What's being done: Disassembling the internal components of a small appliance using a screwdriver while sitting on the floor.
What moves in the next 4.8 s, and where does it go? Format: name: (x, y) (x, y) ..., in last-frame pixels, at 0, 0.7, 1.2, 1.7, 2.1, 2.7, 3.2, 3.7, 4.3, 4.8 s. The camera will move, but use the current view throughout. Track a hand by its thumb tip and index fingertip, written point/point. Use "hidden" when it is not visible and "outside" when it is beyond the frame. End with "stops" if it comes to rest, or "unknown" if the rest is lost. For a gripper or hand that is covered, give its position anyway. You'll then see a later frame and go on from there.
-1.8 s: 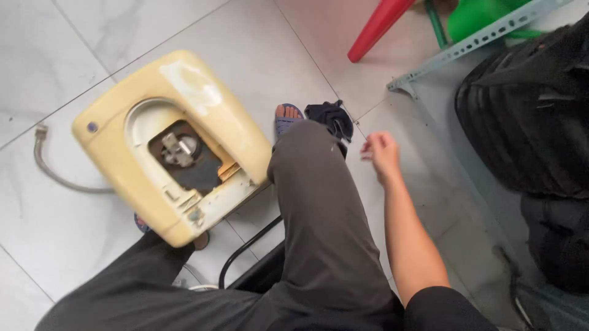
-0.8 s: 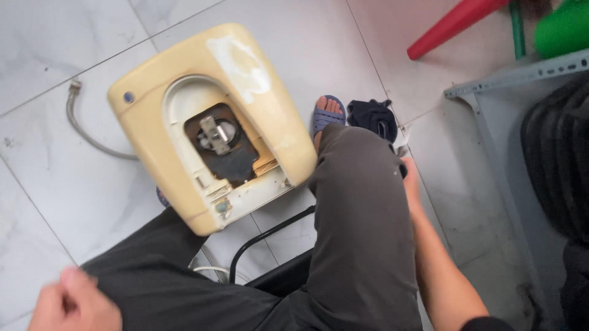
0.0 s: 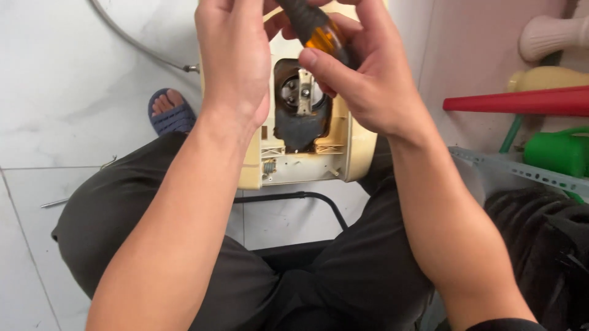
black and orange screwdriver: (300, 15) outside outside (362, 11) (358, 17) (362, 7) (363, 10) (362, 12) (362, 9) (361, 6)
left hand: outside (254, 22)/(260, 32) (286, 45)/(284, 49) (283, 48)/(278, 57) (287, 54)/(283, 61) (294, 53)/(283, 63) (300, 59)/(290, 68) (302, 59)/(293, 71) (304, 57)/(290, 70) (302, 57)/(295, 66)
right hand: (304, 63)/outside (413, 2)/outside outside outside outside outside outside outside outside outside

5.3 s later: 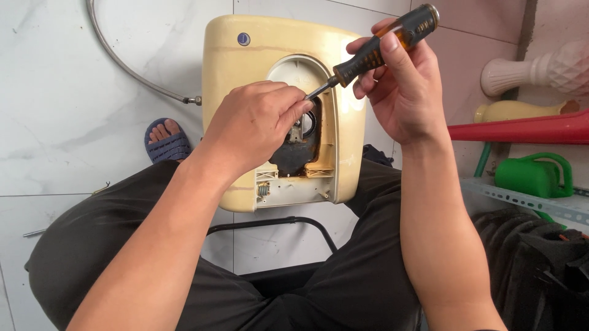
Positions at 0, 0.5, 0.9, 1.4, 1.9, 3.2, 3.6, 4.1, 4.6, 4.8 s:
black and orange screwdriver: (347, 71) (352, 70) (380, 67) (388, 65) (347, 81) (319, 102) (290, 98) (283, 98) (287, 110) (288, 114)
left hand: (304, 105)/(294, 113) (305, 98)/(296, 121) (300, 112)/(293, 136) (306, 129)/(302, 143) (307, 120)/(303, 139) (297, 92)/(302, 96) (304, 103)/(289, 88) (289, 99)/(282, 85) (271, 121)/(269, 101) (273, 125)/(273, 110)
right hand: (392, 42)/(380, 28) (404, 34)/(385, 27) (437, 23)/(405, 24) (433, 24)/(411, 28) (374, 41)/(369, 47) (307, 114)/(324, 85) (297, 119)/(288, 86) (348, 109)/(350, 83) (353, 119)/(357, 97) (340, 123)/(365, 98)

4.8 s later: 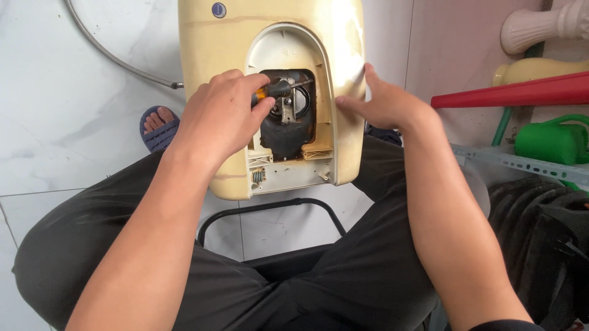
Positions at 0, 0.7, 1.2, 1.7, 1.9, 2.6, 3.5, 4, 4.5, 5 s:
left hand: (264, 101)/(264, 85) (266, 94)/(258, 88) (265, 92)/(258, 85) (264, 92)/(260, 81) (264, 93)/(260, 81) (265, 92)/(262, 82) (263, 91)/(260, 83) (266, 90)/(262, 82) (263, 85)/(256, 79) (264, 91)/(260, 84)
right hand: (339, 96)/(365, 68) (324, 113)/(364, 65) stops

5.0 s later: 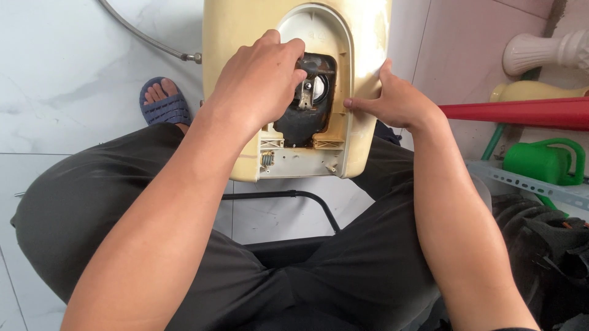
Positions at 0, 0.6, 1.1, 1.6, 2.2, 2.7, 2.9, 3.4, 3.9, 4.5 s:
black and orange screwdriver: (310, 67) (307, 70) (306, 68) (308, 62) (302, 60) (311, 77) (313, 87) (341, 99) (342, 95) (343, 93)
left hand: (295, 72)/(291, 64) (290, 69)/(285, 72) (292, 73)/(289, 67) (295, 69)/(289, 66) (292, 66)/(284, 58) (310, 89)/(298, 78) (325, 118)/(309, 94) (338, 126)/(342, 138) (310, 105)/(292, 110) (280, 95)/(248, 72)
right hand: (346, 105)/(390, 63) (347, 106)/(387, 66) (346, 104)/(390, 63) (346, 104)/(386, 68) (345, 105)/(388, 64) (341, 104)/(385, 69) (347, 88)/(373, 72) (342, 106)/(346, 93) (345, 107)/(347, 89) (350, 103)/(348, 90)

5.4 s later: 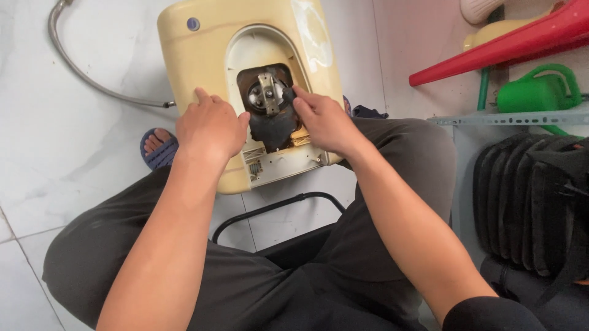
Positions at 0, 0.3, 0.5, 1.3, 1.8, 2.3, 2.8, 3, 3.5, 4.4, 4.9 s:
black and orange screwdriver: (289, 96) (294, 90) (296, 87) (276, 89) (272, 85) (267, 91) (265, 90) (264, 90) (265, 90) (261, 94) (253, 95)
left hand: (241, 115)/(209, 103) (243, 116)/(212, 105) (245, 116)/(215, 106) (248, 117)/(224, 116) (251, 118)/(227, 115) (250, 118)/(225, 116) (250, 117)/(226, 115) (251, 118)/(226, 116) (252, 118)/(228, 116) (238, 128)/(227, 115) (239, 126)/(228, 115)
right hand: (295, 104)/(291, 92) (309, 92)/(300, 83) (311, 84)/(302, 79) (297, 101)/(287, 97) (290, 95)/(283, 100) (283, 109)/(277, 115) (282, 108)/(277, 115) (281, 108)/(275, 114) (282, 107)/(278, 114) (278, 111)/(274, 117) (272, 114)/(268, 120)

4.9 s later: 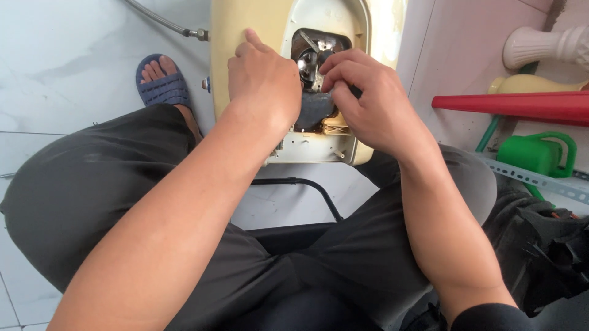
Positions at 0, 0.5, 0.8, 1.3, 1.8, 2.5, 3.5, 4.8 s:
black and orange screwdriver: (325, 58) (330, 55) (337, 58) (343, 55) (346, 56) (350, 57) (363, 62) (351, 74)
left hand: (275, 88)/(265, 72) (275, 88)/(261, 71) (283, 88)/(261, 72) (291, 87)/(262, 70) stops
right hand: (338, 88)/(328, 92) (343, 83)/(334, 89) (350, 81)/(340, 88) (359, 81)/(348, 86) (363, 79)/(353, 85) (365, 80)/(356, 88) (375, 88)/(363, 96) (348, 111)/(342, 118)

